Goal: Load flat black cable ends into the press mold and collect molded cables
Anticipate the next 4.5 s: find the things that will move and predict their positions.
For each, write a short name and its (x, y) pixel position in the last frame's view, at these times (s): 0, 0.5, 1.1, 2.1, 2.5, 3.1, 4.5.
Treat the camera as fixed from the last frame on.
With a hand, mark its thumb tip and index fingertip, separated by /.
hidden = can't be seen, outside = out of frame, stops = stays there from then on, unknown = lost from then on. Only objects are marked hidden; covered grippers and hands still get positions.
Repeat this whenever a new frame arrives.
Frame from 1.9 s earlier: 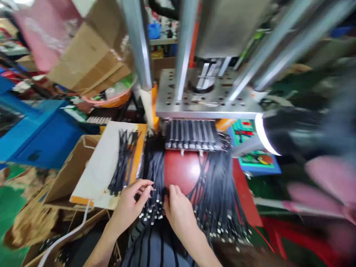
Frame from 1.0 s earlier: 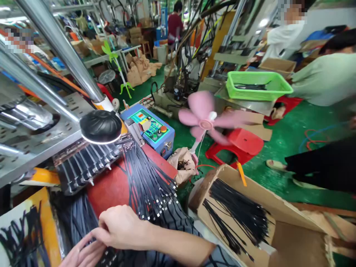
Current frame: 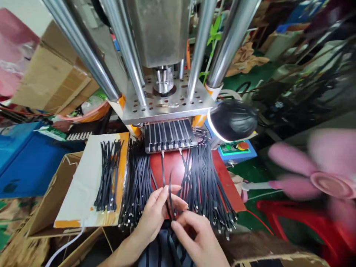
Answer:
pair of flat black cables: (170, 202) (159, 198) (151, 195) (141, 135) (143, 135) (149, 138) (146, 137)
left hand: (169, 187)/(179, 192) (164, 216)/(171, 236) (159, 180)/(164, 183) (146, 145)/(149, 138) (150, 154)/(154, 147) (158, 153)/(155, 137) (144, 180)/(142, 191)
right hand: (176, 218)/(183, 235) (160, 199)/(164, 213) (160, 197)/(158, 203) (145, 132)/(156, 137) (149, 131)/(152, 133) (163, 139)/(155, 134) (185, 190)/(188, 196)

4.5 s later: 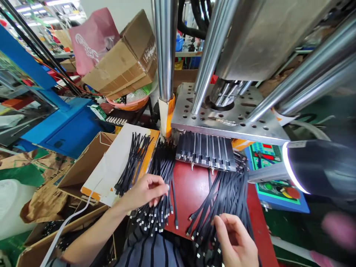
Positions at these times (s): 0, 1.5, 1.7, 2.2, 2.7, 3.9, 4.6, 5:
pair of flat black cables: hidden (198, 203) (199, 199) (199, 201) (204, 202) (198, 148) (199, 146) (200, 145)
left hand: (173, 188)/(166, 198) (211, 184)/(203, 190) (211, 181)/(203, 182) (211, 187)/(204, 185) (211, 189)/(205, 191) (191, 154)/(196, 148) (196, 171)/(200, 158) (197, 171)/(200, 157)
right hand: (213, 218)/(213, 225) (187, 213)/(193, 230) (190, 212)/(187, 216) (195, 204)/(190, 202) (200, 205)/(197, 196) (195, 143)/(199, 150) (198, 143)/(201, 145) (202, 145)/(201, 142)

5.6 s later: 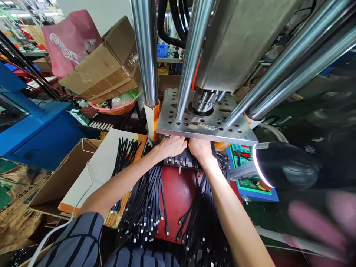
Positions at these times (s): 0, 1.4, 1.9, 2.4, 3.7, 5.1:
pair of flat black cables: hidden (181, 220) (189, 213) (191, 214) (197, 155) (198, 150)
left hand: (187, 139)/(185, 137) (186, 222)/(178, 231) (192, 204)/(193, 195) (203, 198)/(199, 202) (192, 166)/(197, 159) (200, 168)/(199, 151)
right hand: (191, 134)/(186, 129) (180, 237)/(182, 251) (184, 221)/(185, 237) (191, 214)/(186, 217) (195, 144)/(200, 154) (206, 156)/(199, 147)

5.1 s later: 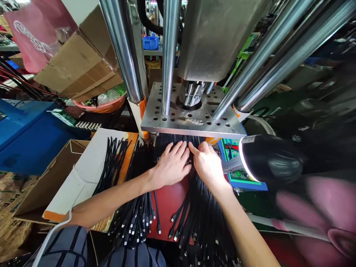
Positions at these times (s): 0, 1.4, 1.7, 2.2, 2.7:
pair of flat black cables: hidden (171, 216) (185, 220) (189, 217) (189, 218)
left hand: (190, 165)/(190, 148) (171, 212)/(166, 226) (182, 239)/(173, 249) (181, 241)/(181, 231) (199, 209)/(198, 215)
right hand: (197, 153)/(190, 144) (173, 234)/(175, 250) (176, 245)/(180, 262) (183, 218)/(180, 230) (187, 220)/(181, 221)

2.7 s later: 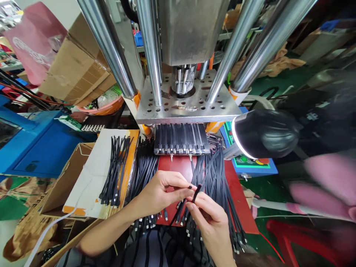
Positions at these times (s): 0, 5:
left hand: (196, 190)/(197, 196) (149, 222)/(145, 224)
right hand: (189, 203)/(183, 205) outside

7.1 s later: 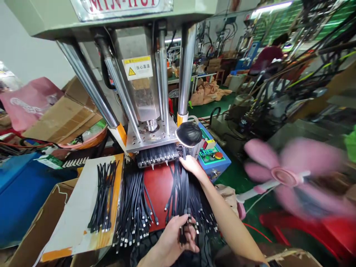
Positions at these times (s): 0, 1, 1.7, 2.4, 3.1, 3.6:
bundle of flat black cables: (183, 202) (187, 191) hidden hidden hidden hidden
left hand: (188, 212)/(194, 222) (174, 244)/(177, 200) (180, 232)/(178, 202) (177, 234)/(170, 199) (174, 235)/(172, 197) (175, 231)/(173, 200)
right hand: (177, 157)/(180, 157) (212, 188)/(209, 190) (214, 190)/(209, 190) (214, 191)/(209, 191) (207, 184)/(208, 188) (207, 184)/(208, 187)

